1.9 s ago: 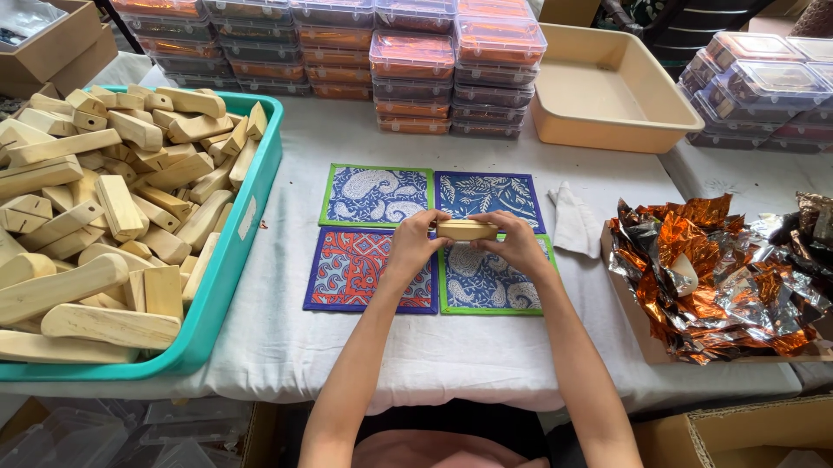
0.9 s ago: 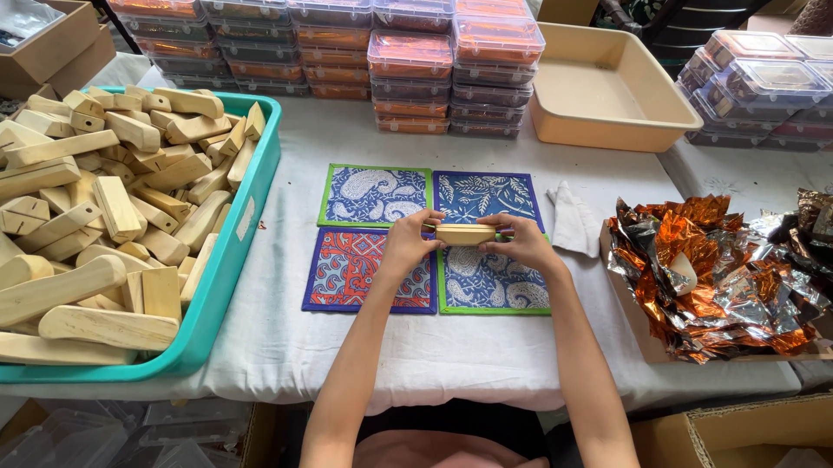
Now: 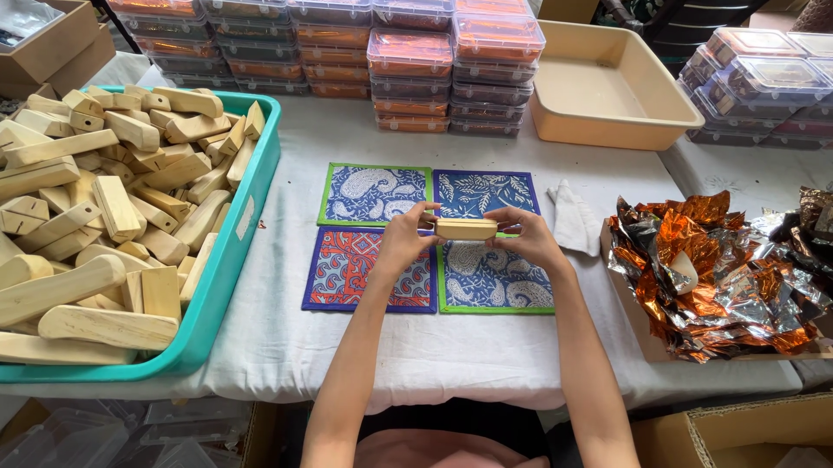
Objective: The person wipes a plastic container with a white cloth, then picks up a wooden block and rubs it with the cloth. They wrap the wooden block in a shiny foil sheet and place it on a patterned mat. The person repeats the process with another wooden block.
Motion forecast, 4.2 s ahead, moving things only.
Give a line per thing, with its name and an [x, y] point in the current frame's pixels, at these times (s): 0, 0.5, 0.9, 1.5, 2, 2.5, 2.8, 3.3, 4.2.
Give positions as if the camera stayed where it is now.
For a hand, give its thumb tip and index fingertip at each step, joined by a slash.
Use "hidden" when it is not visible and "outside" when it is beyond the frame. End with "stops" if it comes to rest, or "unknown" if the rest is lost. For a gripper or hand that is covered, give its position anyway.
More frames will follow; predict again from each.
left hand: [443, 245]/[440, 209] [447, 250]/[446, 209] [446, 253]/[445, 212] [451, 256]/[441, 193] [456, 256]/[456, 222] [456, 257]/[455, 228] [457, 258]/[456, 230] [462, 265]/[457, 218] [458, 256]/[457, 230]
right hand: [486, 248]/[483, 221] [480, 253]/[478, 225] [481, 254]/[478, 229] [477, 255]/[477, 230] [475, 258]/[475, 231] [475, 259]/[475, 232] [473, 258]/[473, 230] [476, 241]/[477, 218] [668, 148]/[724, 108]

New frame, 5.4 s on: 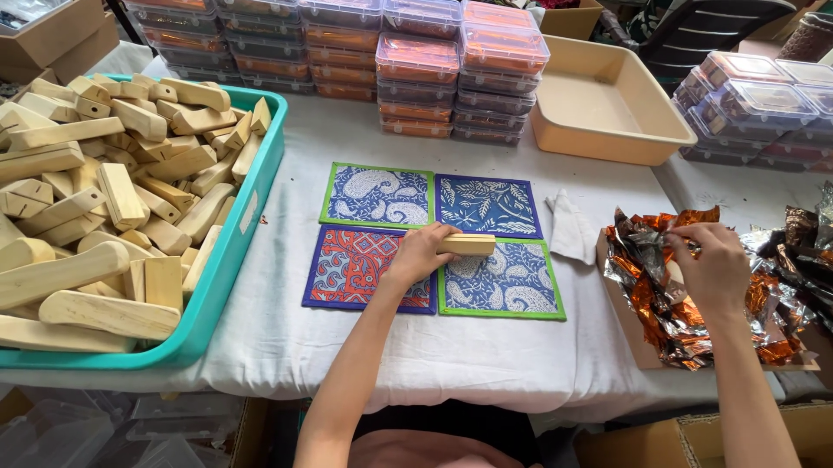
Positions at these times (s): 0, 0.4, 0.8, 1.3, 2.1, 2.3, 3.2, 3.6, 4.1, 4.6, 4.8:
orange and silver foil sheet: hidden [678, 263] [675, 260] [674, 263] [681, 259] [682, 255] [508, 173] [486, 182] [469, 194] [429, 196] [429, 193]
left hand: [458, 260]/[458, 233] [459, 260]/[458, 233] [459, 261]/[458, 234] [460, 260]/[459, 233] [459, 259]/[458, 232] [459, 259]/[457, 232] [467, 238]/[454, 208] [442, 205]/[409, 184] [412, 191]/[388, 186] [491, 255]/[471, 202] [465, 233]/[466, 199]
right hand: [668, 241]/[676, 240] [703, 230]/[708, 235] [699, 220]/[707, 226] [669, 236]/[669, 211] [672, 228]/[684, 231] [683, 216]/[692, 222] [563, 172]/[561, 178] [536, 194]/[535, 200] [524, 204]/[522, 209] [478, 223]/[479, 223] [482, 214]/[477, 217]

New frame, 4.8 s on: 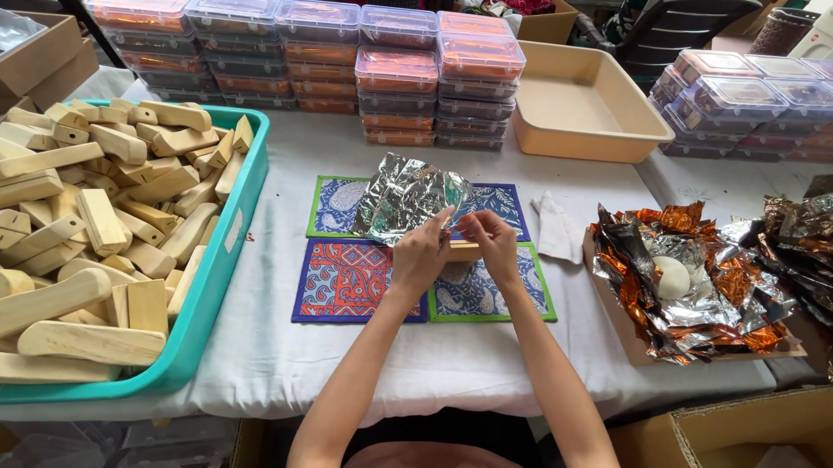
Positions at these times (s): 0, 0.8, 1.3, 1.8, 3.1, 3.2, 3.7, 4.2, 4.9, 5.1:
pale wooden block stack: [461, 251] [456, 241] [479, 215] [461, 235] [461, 251] [462, 251] [464, 252] [462, 254] [462, 267] [460, 265]
orange and silver foil sheet: [413, 202] [389, 198] [422, 224] [439, 226] [462, 234] stops
left hand: [451, 239]/[449, 205] [435, 229]/[426, 194] [476, 279]/[468, 250] [466, 282]/[467, 274] [448, 265]/[446, 233] [448, 265]/[447, 237] [454, 269]/[446, 247] [455, 271]/[448, 239] [446, 284]/[450, 252] [448, 285]/[447, 253]
right hand: [467, 219]/[461, 222] [456, 259]/[461, 238] [471, 225]/[487, 206] [455, 250]/[465, 229] [458, 267]/[459, 238] [459, 268]/[461, 240] [463, 267]/[465, 245] [465, 271]/[467, 242] [461, 262]/[469, 252] [463, 272]/[465, 253]

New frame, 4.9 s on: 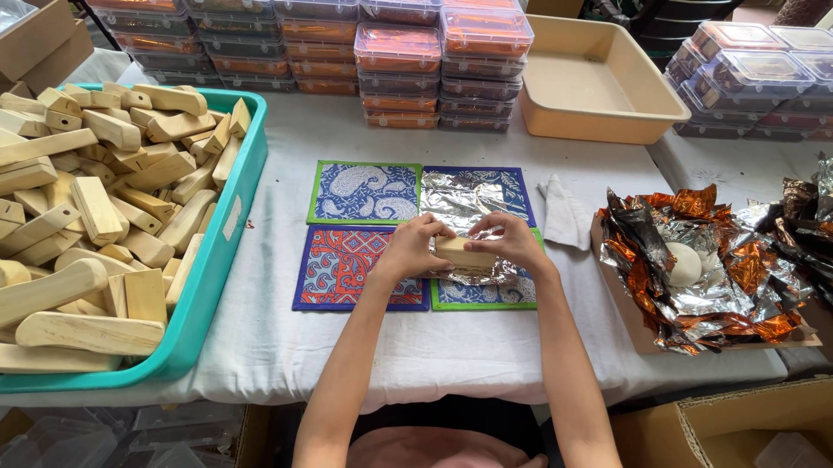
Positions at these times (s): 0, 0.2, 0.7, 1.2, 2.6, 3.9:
left hand: [448, 269]/[452, 237] [450, 270]/[449, 237] [468, 292]/[460, 265] [455, 281]/[453, 272] [458, 250]/[451, 245] [461, 254]/[453, 240]
right hand: [464, 247]/[471, 237] [465, 257]/[468, 238] [468, 259]/[467, 239] [465, 257]/[470, 238] [469, 257]/[464, 231] [479, 233]/[473, 225]

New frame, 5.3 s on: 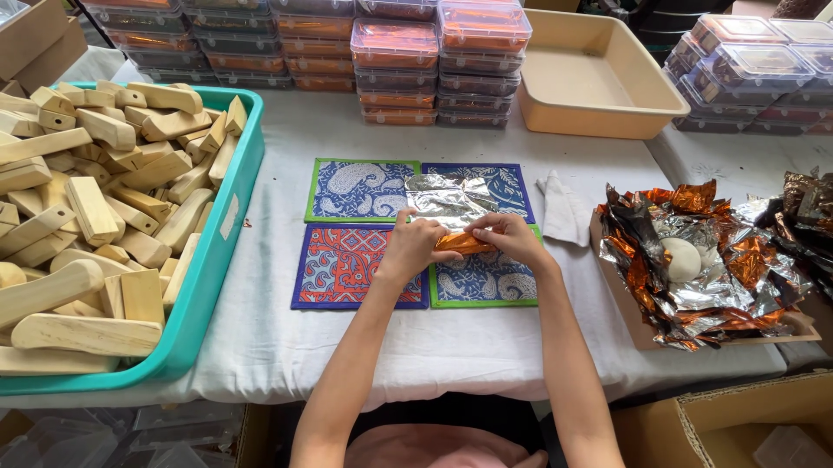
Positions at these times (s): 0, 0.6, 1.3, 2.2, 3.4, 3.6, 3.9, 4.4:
left hand: [460, 255]/[445, 235] [472, 259]/[450, 234] [459, 245]/[446, 234] [459, 243]/[446, 234] [452, 252]/[451, 214] [452, 252]/[449, 222] [453, 252]/[448, 220] [451, 255]/[433, 211]
right hand: [473, 234]/[466, 228] [472, 231]/[466, 228] [472, 229]/[472, 224] [466, 239]/[471, 224] [466, 233]/[471, 221] [465, 233]/[467, 214] [461, 254]/[464, 219] [464, 256]/[466, 224]

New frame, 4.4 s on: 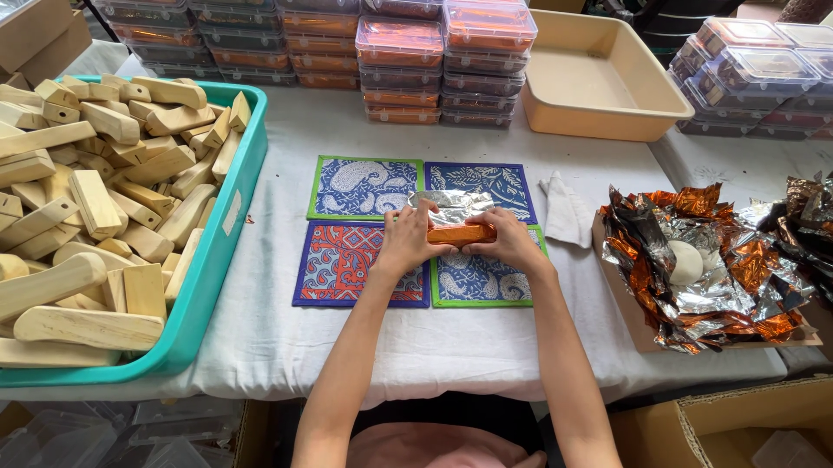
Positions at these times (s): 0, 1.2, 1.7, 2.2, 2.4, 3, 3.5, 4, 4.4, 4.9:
orange and silver foil sheet: [458, 225] [460, 227] [461, 238] [465, 238] [470, 236] [468, 208] [465, 195] [472, 196] [458, 227] [460, 229]
left hand: [453, 253]/[435, 210] [457, 245]/[444, 221] [455, 239]/[437, 229] [458, 258]/[459, 221] [458, 254]/[457, 214] [453, 210]/[422, 196] [452, 208]/[430, 194] [455, 211]/[432, 185] [450, 233]/[446, 211] [448, 226]/[441, 224]
right hand: [465, 254]/[468, 223] [466, 236]/[478, 224] [468, 232]/[483, 230] [470, 226]/[482, 226] [491, 207]/[485, 220] [498, 201]/[466, 203] [478, 204]/[472, 199] [489, 202]/[486, 194] [469, 229]/[464, 208] [477, 218]/[477, 209]

